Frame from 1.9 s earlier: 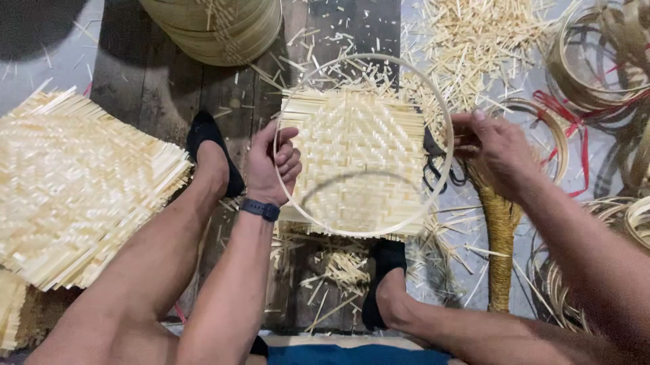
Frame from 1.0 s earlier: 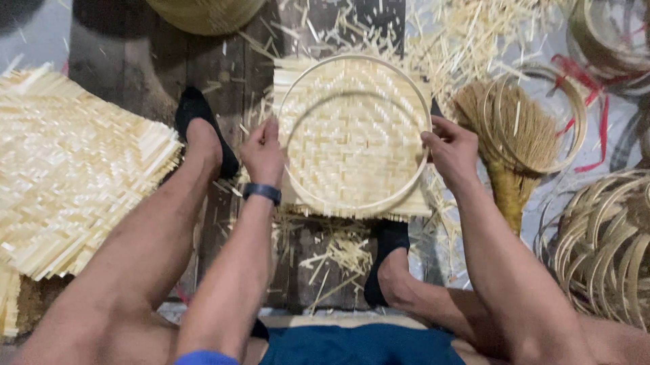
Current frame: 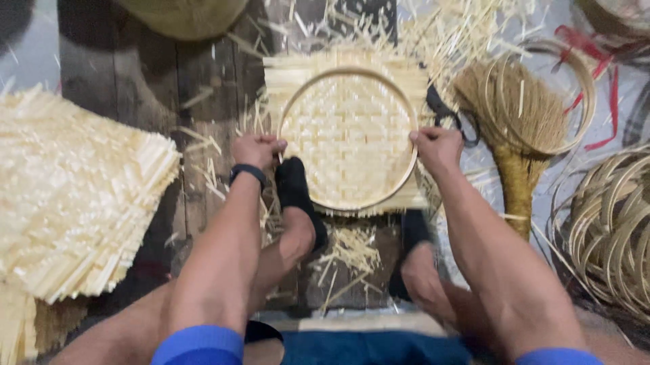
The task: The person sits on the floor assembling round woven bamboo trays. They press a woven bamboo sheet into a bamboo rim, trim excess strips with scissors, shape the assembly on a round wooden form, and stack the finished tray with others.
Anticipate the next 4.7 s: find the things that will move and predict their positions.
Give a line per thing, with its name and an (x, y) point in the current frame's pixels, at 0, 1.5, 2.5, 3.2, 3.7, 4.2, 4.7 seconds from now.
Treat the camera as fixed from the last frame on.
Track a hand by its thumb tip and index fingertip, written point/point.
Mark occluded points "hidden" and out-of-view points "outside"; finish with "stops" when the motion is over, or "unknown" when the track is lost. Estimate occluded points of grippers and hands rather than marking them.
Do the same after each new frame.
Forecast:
thin bamboo rim hoop: (347, 139) (351, 151) (333, 156) (338, 149) (344, 155) (335, 156) (320, 149)
woven bamboo sheet: (346, 134) (356, 138) (334, 151) (340, 146) (347, 150) (337, 145) (323, 139)
round wooden form: hidden hidden hidden hidden (343, 154) (335, 156) (321, 149)
large black scissors: (445, 112) (445, 112) (445, 112) (445, 112) (445, 112) (424, 129) (383, 122)
left hand: (283, 143)/(275, 143) (343, 76)/(332, 97) (266, 119)/(259, 121) (255, 127)/(263, 143) (268, 126)/(274, 132) (362, 122)/(300, 112) (364, 153)/(333, 109)
right hand: (414, 133)/(420, 132) (363, 80)/(364, 95) (420, 97)/(413, 102) (411, 127)/(387, 128) (429, 132)/(398, 135) (427, 158)/(443, 144) (396, 154)/(422, 150)

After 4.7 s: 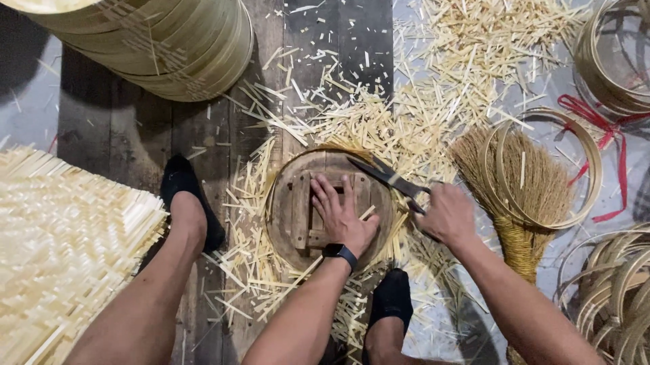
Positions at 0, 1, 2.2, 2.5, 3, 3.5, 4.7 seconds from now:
large black scissors: (398, 184) (402, 182) (407, 179) (418, 178) (408, 183) (403, 180) (389, 181)
left hand: (377, 215)/(345, 172) (361, 258)/(371, 209) (369, 259)/(352, 206) (356, 264)/(353, 211) (374, 219)/(325, 185) (368, 240)/(338, 188) (366, 222)/(329, 199)
right hand: (413, 213)/(442, 210) (423, 192)/(439, 190) (429, 194)/(445, 181) (434, 184)/(443, 195) (433, 196)/(439, 184) (423, 187)/(436, 192) (407, 200)/(432, 194)

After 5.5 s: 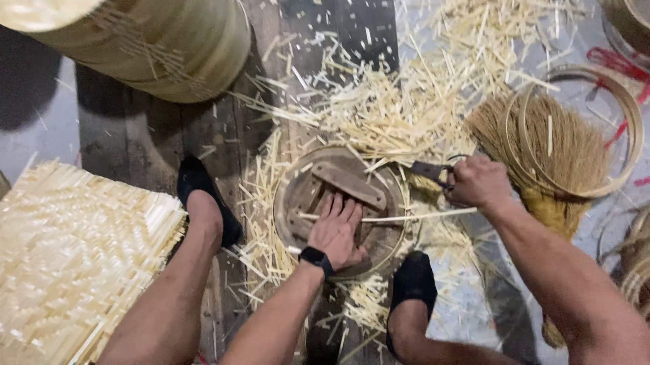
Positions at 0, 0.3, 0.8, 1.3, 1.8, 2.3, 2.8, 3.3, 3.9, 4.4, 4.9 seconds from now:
thin bamboo rim hoop: (340, 213) (344, 215) (346, 216) (343, 218) (342, 227) (342, 218) (335, 225) (347, 202) (342, 193) (314, 166) (345, 207)
woven bamboo sheet: (340, 213) (344, 215) (346, 216) (343, 218) (342, 227) (342, 218) (335, 225) (347, 203) (342, 194) (314, 170) (345, 209)
round wooden form: (340, 213) (344, 215) (346, 216) (343, 218) (343, 227) (342, 218) (335, 224) (347, 202) (352, 190) (436, 257) (396, 252)
large black scissors: (425, 170) (387, 161) (387, 159) (468, 152) (467, 168) stops
left hand: (366, 244)/(355, 199) (362, 247)/(360, 207) (345, 257)/(367, 219) (347, 162)/(344, 170) (365, 167)/(359, 166) (291, 185)/(287, 188) (278, 252)/(279, 246) (318, 254)/(319, 255) (306, 227)/(299, 234) (255, 175)/(252, 165) (281, 154)/(279, 170)
right hand: (450, 195)/(457, 181) (427, 178)/(435, 164) (411, 176)/(440, 169) (469, 197)/(509, 186) (400, 215)/(400, 218) (418, 256)/(424, 249) (394, 252)/(401, 246) (409, 225)/(412, 226) (358, 203)/(364, 181) (463, 231)/(435, 214) (436, 240)/(417, 239)

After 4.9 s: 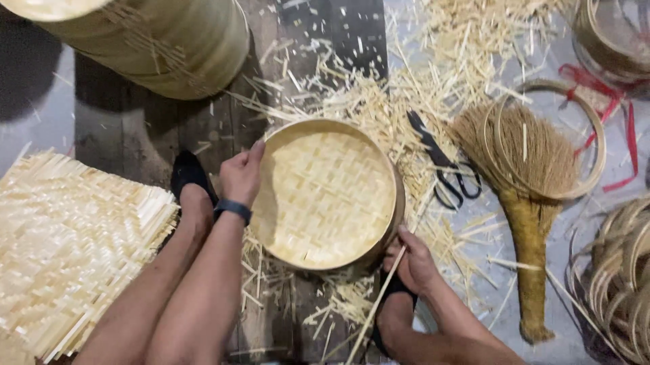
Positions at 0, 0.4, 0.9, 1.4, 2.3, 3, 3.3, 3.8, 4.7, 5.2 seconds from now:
thin bamboo rim hoop: (322, 195) (320, 183) outside outside outside stops
woven bamboo sheet: (322, 197) (321, 185) outside outside outside stops
round wooden form: (371, 238) (355, 220) (336, 197) (336, 197) (336, 197) (336, 197) (336, 197) (336, 197) (336, 197) hidden
woven bamboo sheet: (69, 248) (69, 248) (69, 248) (69, 248) (33, 251) (70, 230) (201, 212) (344, 192) (386, 208) (336, 190)
left hand: (260, 146)/(257, 163) (354, 252)/(366, 226) outside (84, 14)/outside (152, 290)/(140, 246) (112, 324)/(110, 286) unknown
right hand: (408, 228)/(390, 228) (433, 232)/(440, 225) (424, 245)/(423, 242) (422, 250)/(419, 247) (387, 263)/(400, 253) (459, 217)/(455, 216) (450, 217)/(443, 216) (415, 197)/(415, 196) (347, 229)/(346, 198) (359, 213)/(360, 185)

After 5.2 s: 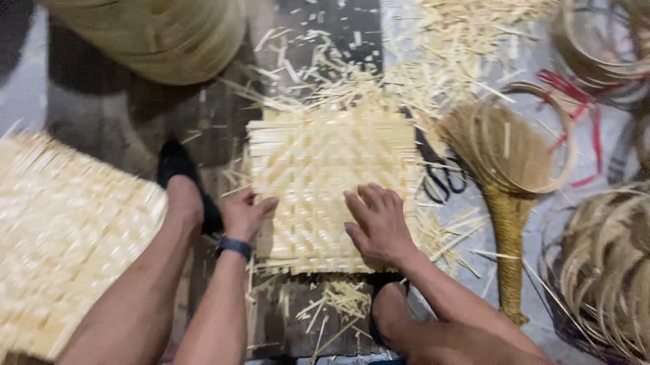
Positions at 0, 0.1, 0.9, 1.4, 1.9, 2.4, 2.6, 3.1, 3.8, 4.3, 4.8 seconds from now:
thin bamboo rim hoop: (526, 138) (526, 138) (409, 126) (371, 182) (352, 161) (340, 169) (341, 178) (337, 170) (335, 176) (340, 183) (341, 191)
left hand: (275, 201)/(261, 203) (276, 203)/(261, 207) (278, 108)/(289, 116) (259, 141)/(272, 152) (243, 151)/(252, 169) (227, 156)/(243, 174) (227, 162)/(245, 181) (258, 172)/(254, 164) (268, 193)/(262, 185) (274, 198)/(269, 192) (273, 194)/(268, 189)
right hand: (360, 216)/(361, 188) (405, 194)/(412, 174) (554, 203)/(538, 186) (462, 132)/(446, 110) (463, 141)/(447, 116) (455, 149)/(426, 172) (450, 154)/(441, 193) (411, 164)/(412, 158) (402, 171)/(408, 163) (406, 177)/(412, 171) (403, 184)/(411, 176)

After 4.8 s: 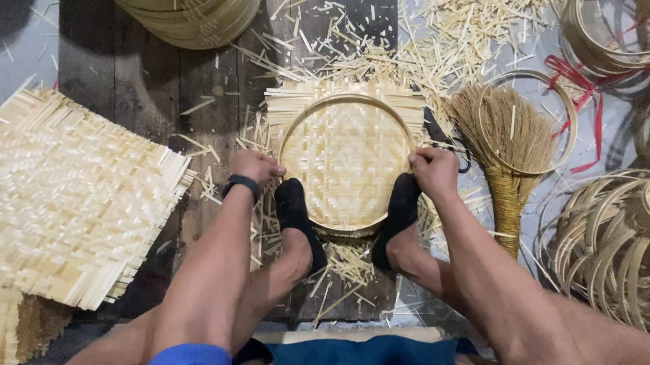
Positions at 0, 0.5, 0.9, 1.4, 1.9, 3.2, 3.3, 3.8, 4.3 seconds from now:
round wooden form: hidden hidden hidden hidden hidden (337, 173) (337, 172) (331, 166) (322, 171)
large black scissors: (440, 135) (440, 135) (440, 135) (440, 135) (440, 135) (440, 135) (440, 135) (415, 149) (394, 147)
woven bamboo sheet: (345, 157) (357, 143) (354, 157) (351, 158) (333, 162) (342, 169) (342, 167) (336, 160) (327, 165)
thin bamboo rim hoop: (347, 163) (349, 158) (351, 168) (349, 167) (331, 168) (337, 173) (337, 172) (331, 166) (322, 171)
left hand: (282, 163)/(277, 158) (334, 96)/(334, 96) (341, 92)/(333, 106) (330, 93)/(322, 105) (272, 112)/(269, 136) (267, 136)/(267, 133) (299, 139)/(273, 134) (365, 153)/(315, 139) (357, 184)/(345, 140)
right hand: (409, 157)/(416, 150) (316, 213)/(316, 183) (362, 99)/(361, 104) (390, 112)/(387, 137) (404, 98)/(407, 108) (418, 158)/(399, 157) (414, 163)/(405, 162) (414, 194)/(423, 180) (394, 180)/(417, 174)

